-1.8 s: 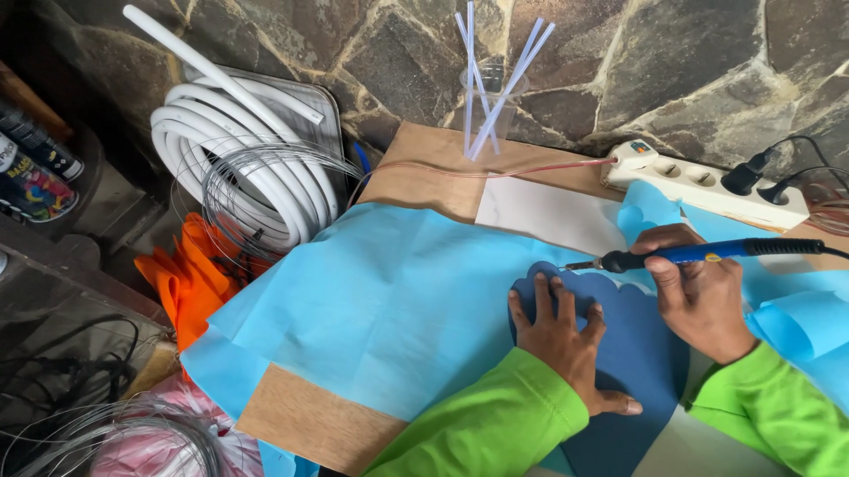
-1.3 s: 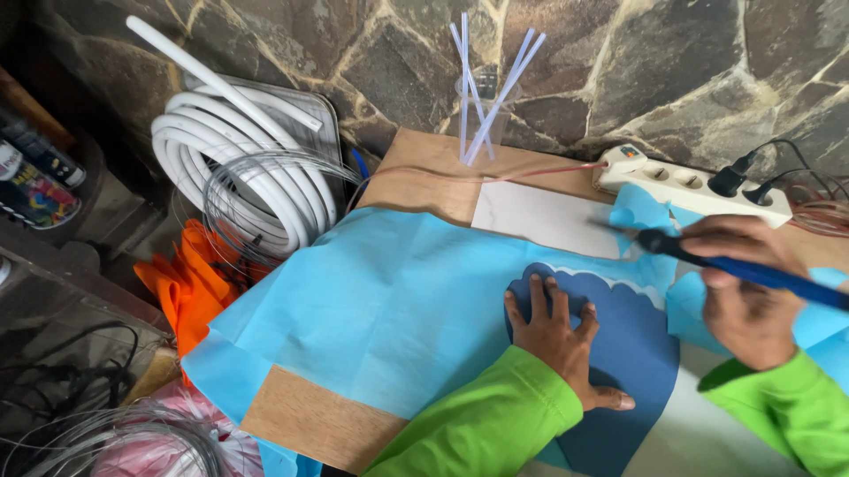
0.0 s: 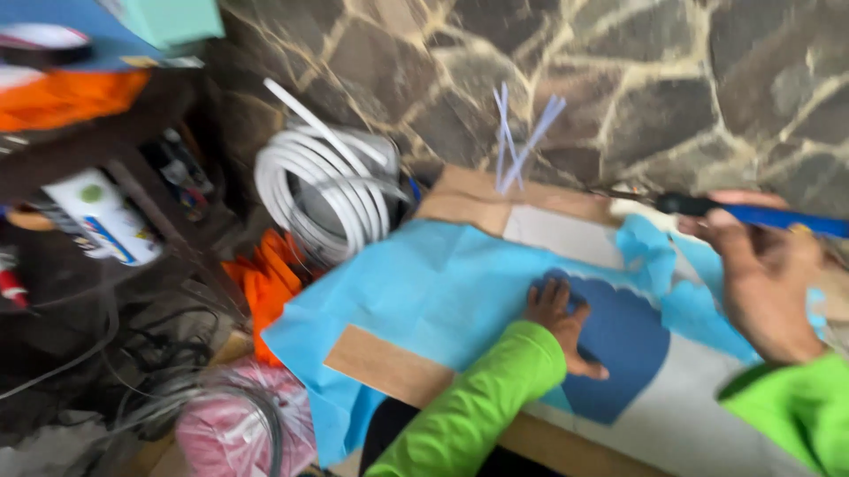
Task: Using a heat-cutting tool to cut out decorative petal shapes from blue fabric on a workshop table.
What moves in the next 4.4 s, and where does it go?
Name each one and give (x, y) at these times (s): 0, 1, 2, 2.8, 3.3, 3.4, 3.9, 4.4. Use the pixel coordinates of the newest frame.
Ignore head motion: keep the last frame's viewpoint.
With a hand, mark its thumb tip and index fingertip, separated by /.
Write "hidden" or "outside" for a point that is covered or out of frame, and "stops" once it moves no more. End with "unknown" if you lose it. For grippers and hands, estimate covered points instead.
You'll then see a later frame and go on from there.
blue soldering iron: (749, 215) (632, 225) (621, 231) (629, 226) (632, 229) (633, 233) (623, 247) (617, 251)
right hand: (719, 210)/(717, 198) (606, 227)/(609, 233) (596, 231)/(597, 240) (607, 228)/(608, 231) (607, 230)/(608, 237) (606, 236)/(607, 240) (593, 248)/(597, 255) (587, 252)/(591, 258)

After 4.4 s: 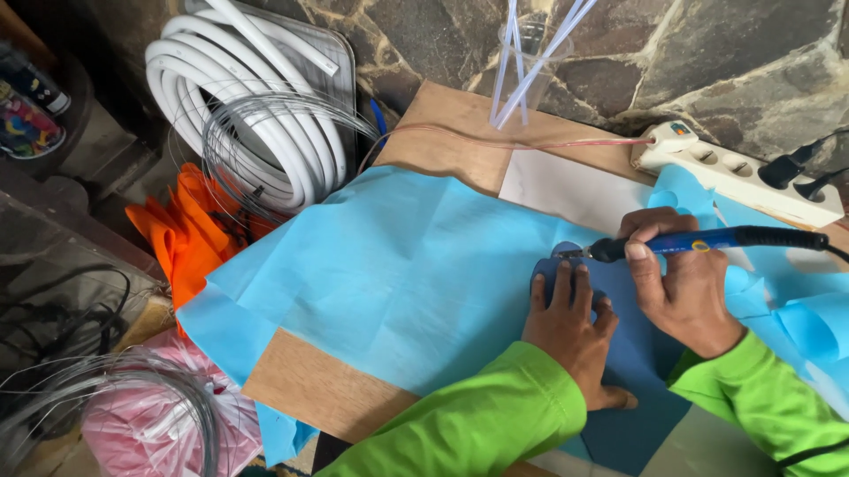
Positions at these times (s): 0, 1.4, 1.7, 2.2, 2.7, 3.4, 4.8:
blue soldering iron: (685, 242) outside outside (793, 289) (703, 258) (672, 254) (659, 276)
left hand: (633, 406)/(603, 299) (638, 413)/(608, 301) (636, 419)/(606, 317) (636, 416)/(607, 316) (629, 410)/(610, 325) stops
right hand: (638, 242)/(635, 246) (821, 259)/(791, 224) (846, 286)/(840, 252) (735, 289)/(693, 286) (658, 254)/(654, 252) (634, 252)/(636, 246) (618, 273)/(625, 283)

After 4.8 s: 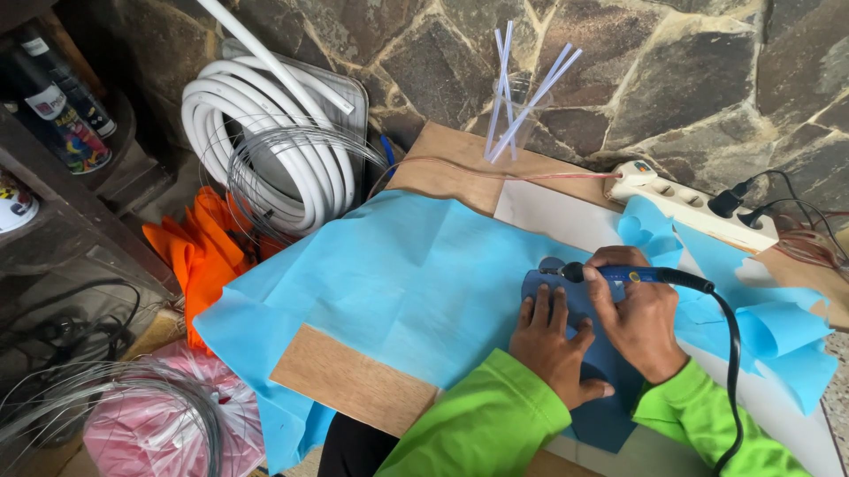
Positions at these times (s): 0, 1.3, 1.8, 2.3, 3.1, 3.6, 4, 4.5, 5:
blue soldering iron: (624, 274) (613, 289) (630, 279) (621, 278) (613, 286) (617, 294) (616, 288) (625, 277) (623, 279)
left hand: (605, 394)/(586, 326) (606, 394)/(596, 309) (605, 393)/(586, 321) (607, 393)/(584, 322) (608, 394)/(584, 322) (604, 394)/(589, 313) (607, 393)/(583, 325) stops
right hand: (591, 271)/(598, 283) (580, 287)/(579, 282) (595, 270)/(597, 274) (585, 273)/(592, 270) (576, 281)/(582, 276) (579, 289)/(581, 288) (578, 281)/(582, 276) (590, 270)/(594, 271) (588, 272)/(591, 274)

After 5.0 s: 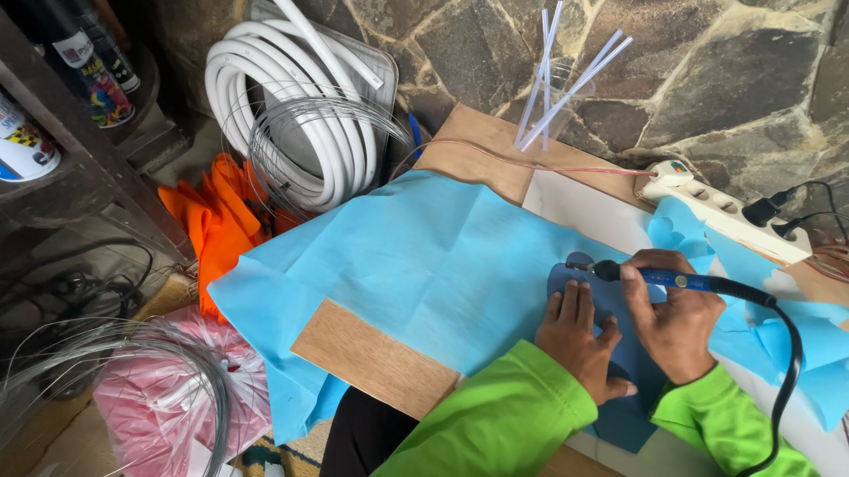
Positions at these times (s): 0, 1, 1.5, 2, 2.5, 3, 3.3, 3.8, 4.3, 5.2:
blue soldering iron: (667, 278) outside outside outside outside outside outside outside outside outside
left hand: (630, 394)/(611, 321) (629, 390)/(612, 319) (595, 366)/(616, 325) (590, 365)/(609, 319) (590, 365)/(609, 320) (589, 371)/(605, 322) (596, 381)/(602, 325) (600, 392)/(609, 319) (601, 404)/(613, 319) (602, 407)/(615, 318)
right hand: (630, 268)/(631, 270) outside outside (654, 462)/(667, 450) (640, 446)/(651, 434) (643, 456)/(649, 450) (652, 474)/(661, 462) outside outside outside

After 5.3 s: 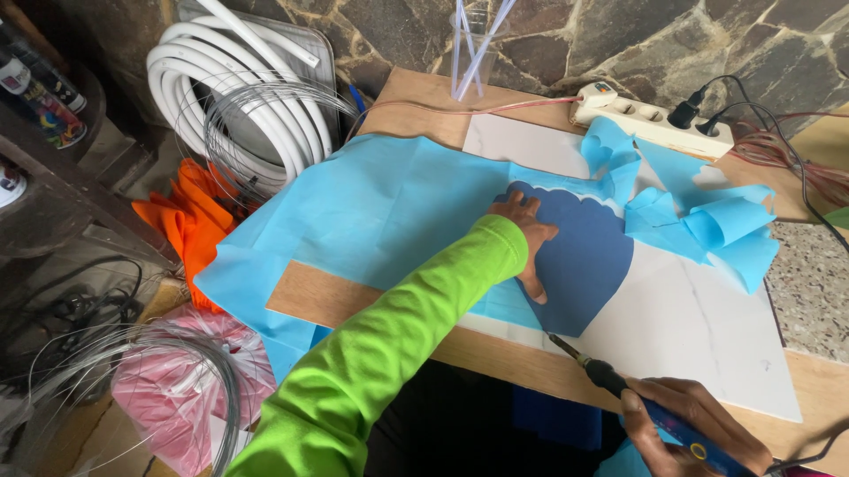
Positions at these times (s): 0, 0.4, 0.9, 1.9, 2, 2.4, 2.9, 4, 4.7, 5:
blue soldering iron: (665, 420) (639, 387) (584, 347) (592, 354) (597, 356) (619, 373) (642, 392) (664, 407) (587, 355) (586, 354)
left hand: (541, 307)/(551, 234) (530, 276)/(548, 237) (525, 276)/(547, 236) (530, 284)/(541, 237) (529, 287)/(539, 238) (532, 294)/(544, 234) (530, 301)/(549, 233) (535, 302)/(551, 230) (533, 279)/(539, 239) (534, 280)/(538, 239)
right hand: (626, 387)/(628, 383) (605, 362)/(615, 347) (548, 326)/(564, 315) (561, 330)/(563, 329) (568, 332)/(571, 329) (595, 348)/(587, 350) (602, 357)/(606, 373) (624, 386)/(632, 367) (557, 340)/(564, 326) (553, 336)/(561, 326)

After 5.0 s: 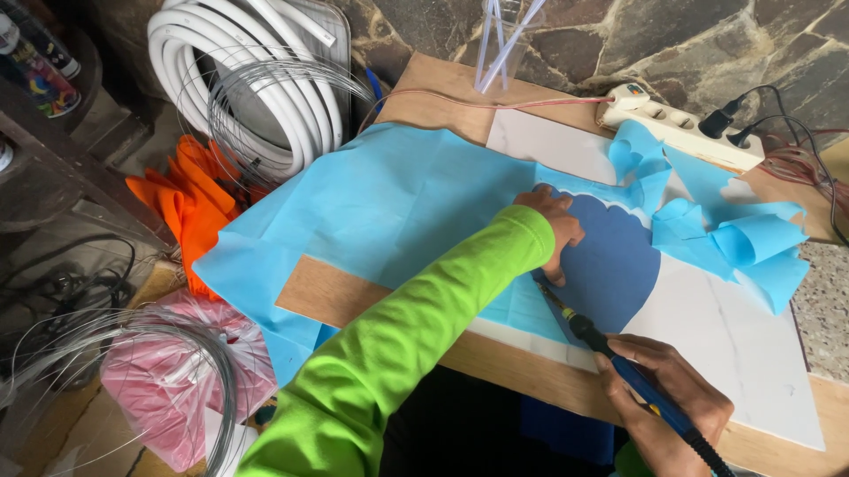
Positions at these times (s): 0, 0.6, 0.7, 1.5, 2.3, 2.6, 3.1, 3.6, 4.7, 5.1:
blue soldering iron: (637, 382) (671, 404) (675, 406) (646, 251) (590, 231) (589, 230) (590, 227) (738, 295) (578, 286) (567, 289)
large light blue fabric sheet: (379, 212) (379, 212) (379, 212) (379, 212) (398, 214) (399, 214) (395, 207) (378, 209) (355, 197) (355, 197)
left hand: (565, 290)/(568, 246) (564, 297)/(570, 245) (565, 297)/(571, 244) (565, 289)/(568, 248) (539, 303)/(518, 222) (538, 294)/(515, 222) (524, 269)/(547, 224) (521, 270)/(538, 217) (515, 271)/(530, 206) (514, 271)/(531, 207)
right hand: (599, 359)/(608, 349) (631, 387)/(639, 368) (635, 388)/(642, 371) (618, 270)/(619, 256) (575, 253)/(578, 241) (577, 252)/(578, 240) (575, 251)/(578, 239) (748, 315)/(707, 268) (548, 271)/(558, 264) (541, 271)/(548, 267)

